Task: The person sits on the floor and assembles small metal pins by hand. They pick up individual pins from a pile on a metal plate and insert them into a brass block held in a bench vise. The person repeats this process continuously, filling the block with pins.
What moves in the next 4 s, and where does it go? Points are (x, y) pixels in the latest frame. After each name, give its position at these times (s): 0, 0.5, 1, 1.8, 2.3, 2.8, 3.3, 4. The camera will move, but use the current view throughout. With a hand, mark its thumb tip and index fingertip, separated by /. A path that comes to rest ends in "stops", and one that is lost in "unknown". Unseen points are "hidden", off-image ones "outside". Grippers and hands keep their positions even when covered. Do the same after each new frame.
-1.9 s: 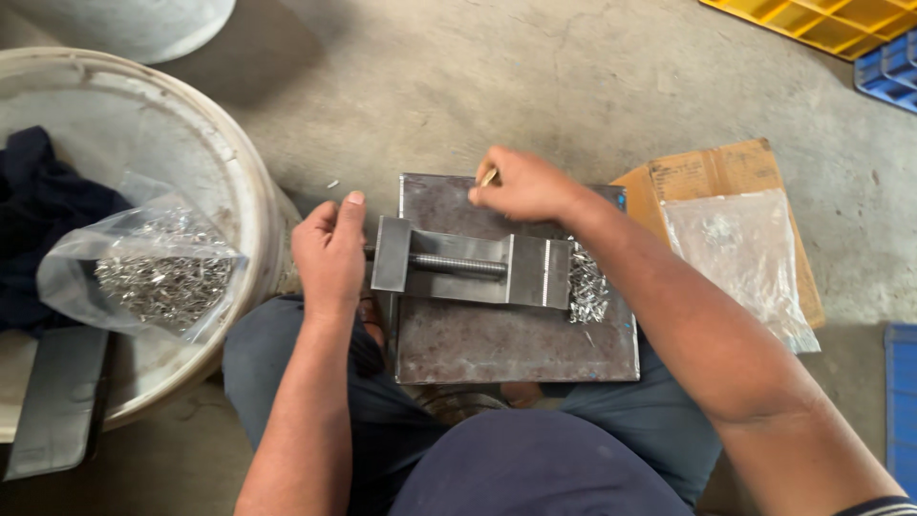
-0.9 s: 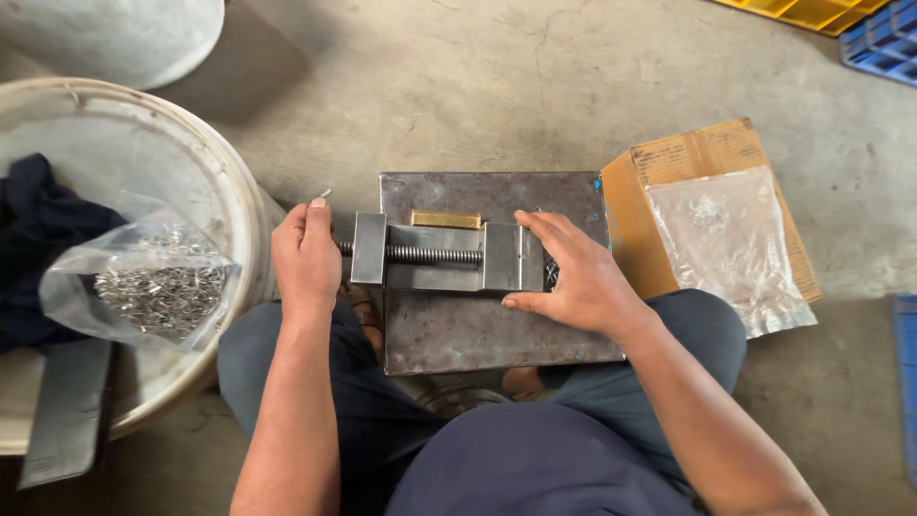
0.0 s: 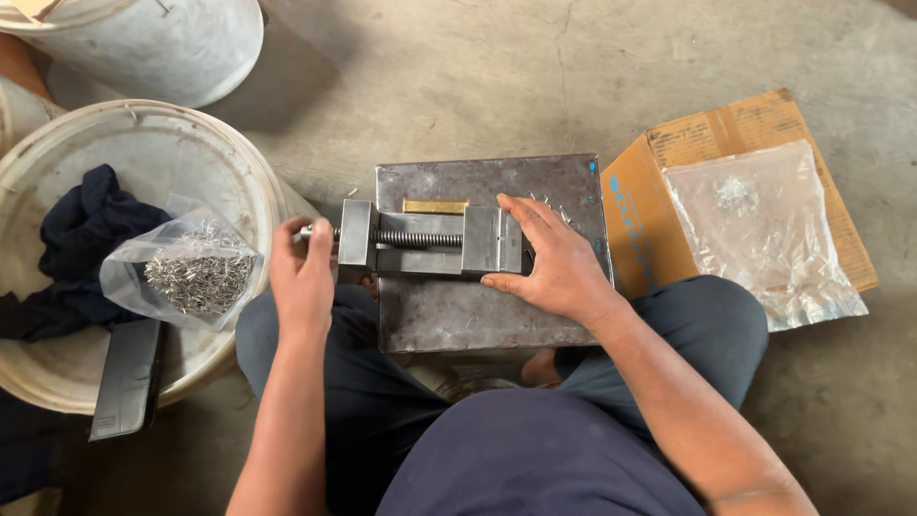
steel bench vise: (428, 239) (410, 244) (372, 235) (362, 231) (405, 230) stops
left hand: (321, 226)/(314, 218) (303, 225)/(282, 200) (435, 266)/(499, 290) (427, 252)/(507, 274) (453, 273)/(497, 279) (484, 274)/(500, 282) (480, 279)/(495, 287) (195, 271)/(208, 277)
right hand: (485, 284)/(503, 196) (479, 287)/(492, 200) (469, 281)/(484, 200) (499, 325)/(503, 270) (539, 321)/(533, 295) (533, 320)/(531, 294) (535, 316)/(531, 291) (567, 312)/(568, 293)

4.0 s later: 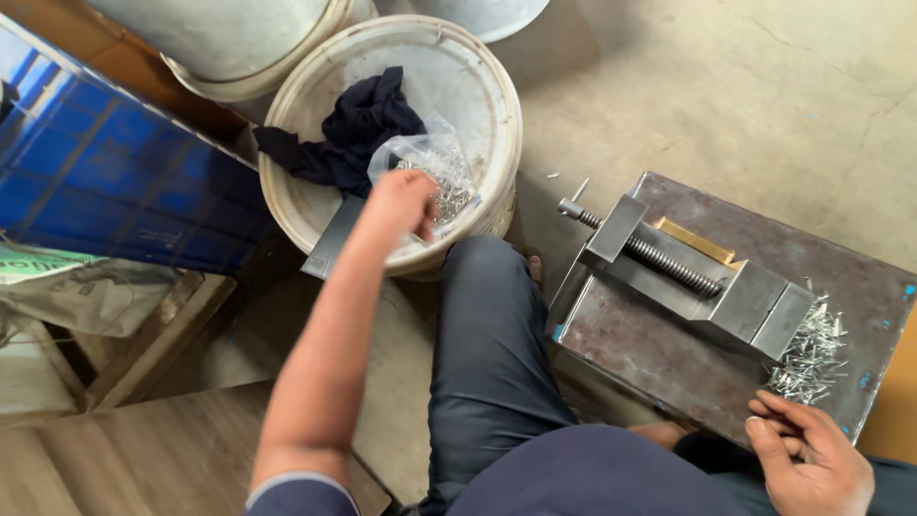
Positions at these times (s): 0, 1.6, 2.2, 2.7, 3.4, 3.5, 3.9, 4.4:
steel bench vise: (688, 277) (688, 277) (688, 277) (655, 268) (653, 270) (650, 274) (641, 275) (641, 270)
left hand: (431, 187)/(437, 198) (456, 171)/(456, 176) (501, 178)/(490, 191) (548, 195)/(553, 201) (530, 183)/(550, 209) (530, 179)/(550, 212) (543, 191)/(557, 207) (705, 410)/(705, 383)
right hand: (754, 421)/(766, 402) (794, 416)/(794, 403) (751, 405)/(753, 385) (760, 420)/(770, 412) (766, 418)/(778, 417) (767, 417)/(779, 416) (760, 416)/(772, 414) (743, 400)/(760, 399)

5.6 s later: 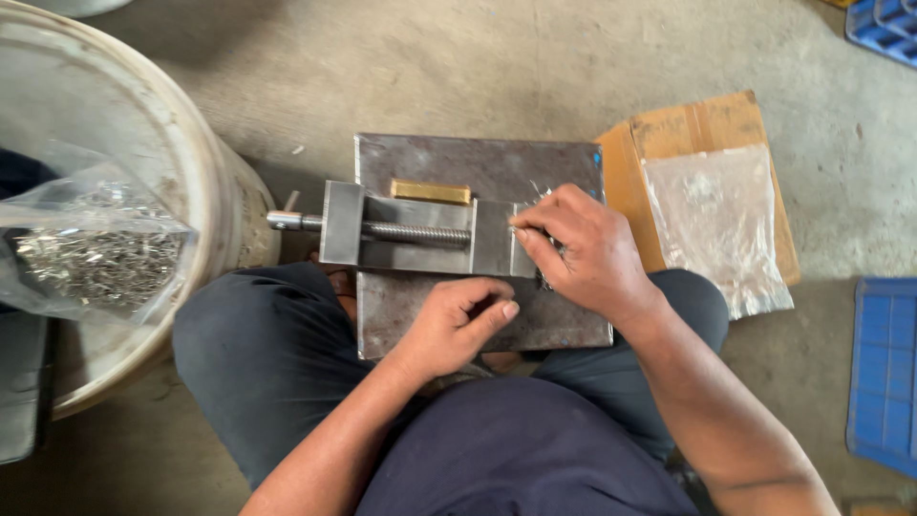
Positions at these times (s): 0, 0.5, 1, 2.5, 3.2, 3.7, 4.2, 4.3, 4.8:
small metal pin: hidden hidden hidden (556, 300) (533, 266) (511, 229) hidden hidden hidden
left hand: (513, 308)/(511, 301) (511, 303)/(508, 293) (515, 297)/(513, 284) (521, 315)/(522, 279) (511, 322)/(510, 309) (508, 316)/(507, 306) (510, 306)/(508, 292) stops
right hand: (525, 229)/(522, 216) (575, 288)/(576, 272) (581, 291)/(577, 275) (565, 298)/(560, 296) (538, 273)/(542, 267) (524, 231)/(523, 219) (538, 311)/(550, 276) (541, 303)/(552, 278) (559, 285)/(559, 275)

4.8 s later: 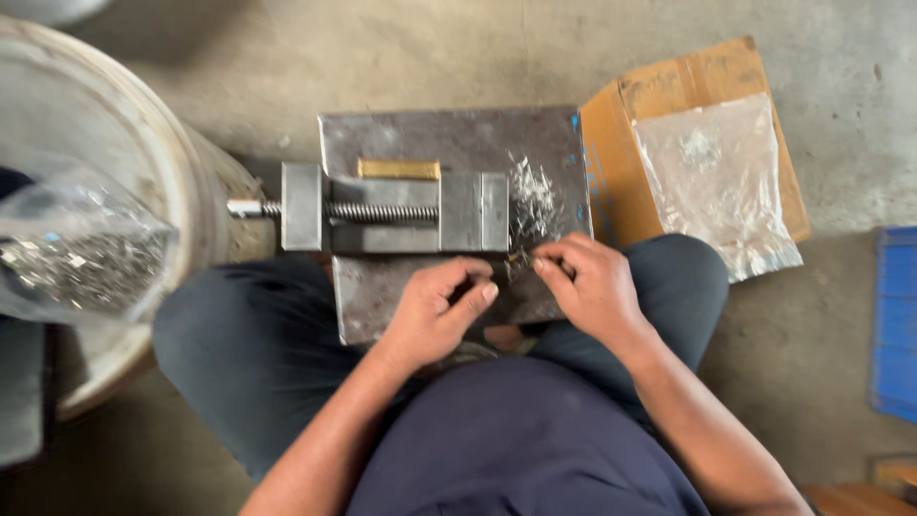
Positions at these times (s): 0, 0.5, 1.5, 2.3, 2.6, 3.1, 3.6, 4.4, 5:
small metal pin: hidden (522, 272) (498, 292) (489, 293) (484, 205) hidden hidden hidden hidden
left hand: (491, 289)/(487, 275) (500, 292)/(495, 277) (501, 300)/(495, 309) (480, 291)/(475, 322) (483, 295)/(482, 302) (488, 292)/(486, 293) (489, 287)/(484, 286) (493, 295)/(493, 274) (496, 297)/(495, 276)
right hand: (542, 264)/(542, 253) (534, 276)/(535, 267) (511, 298)/(510, 287) (501, 292)/(503, 283) (497, 203)/(500, 195) (512, 205)/(505, 191) (550, 273)/(551, 263) (552, 275)/(553, 261) (538, 275)/(540, 270)

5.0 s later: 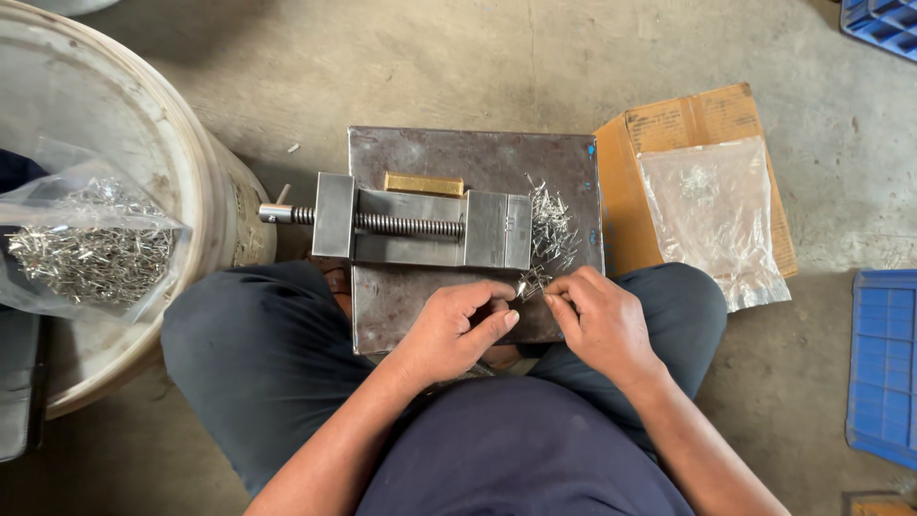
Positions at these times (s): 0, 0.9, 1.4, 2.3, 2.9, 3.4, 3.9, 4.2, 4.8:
small metal pin: hidden (541, 284) (557, 285) (517, 311) (509, 237) (510, 241) (510, 234) (511, 228) hidden
right hand: (551, 298)/(552, 293) (547, 287)/(552, 275) (562, 283)/(566, 280) (529, 311)/(530, 304) (518, 238)/(521, 232) (520, 240)/(521, 235) (519, 237)/(524, 231) (520, 230)/(523, 225) (538, 249)/(534, 232)

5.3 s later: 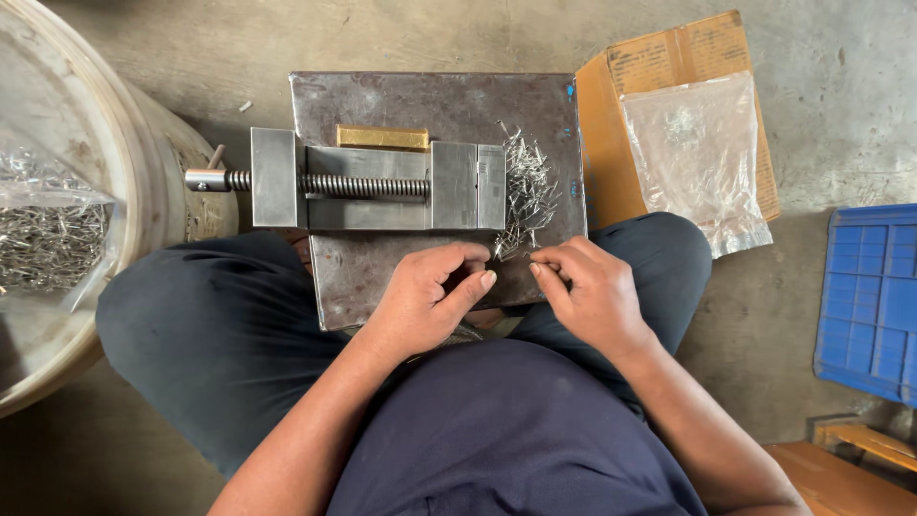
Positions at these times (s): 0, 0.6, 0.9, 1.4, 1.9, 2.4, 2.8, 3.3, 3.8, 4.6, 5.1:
small metal pin: hidden hidden (494, 277) (492, 286) (488, 183) hidden hidden hidden hidden hidden hidden
small metal pin: hidden hidden hidden hidden hidden hidden hidden (534, 236) (492, 277) (487, 276) (481, 181)
left hand: (490, 278)/(487, 257) (495, 287)/(489, 267) (499, 299)/(491, 284) (494, 298)/(477, 297) (492, 295)/(489, 279) (493, 295)/(488, 279) (490, 285)/(486, 263) (491, 287)/(488, 269) (492, 291)/(492, 278) (482, 280)/(481, 294) (487, 291)/(482, 279)
right hand: (537, 265)/(538, 253) (527, 267)/(530, 265) (511, 273)/(506, 269) (502, 286)/(503, 276) (498, 183)/(505, 177) (535, 204)/(535, 187) (551, 248)/(550, 234) (543, 236)/(546, 229) (503, 273)/(505, 266) (496, 278)/(501, 266) (492, 180)/(494, 171)

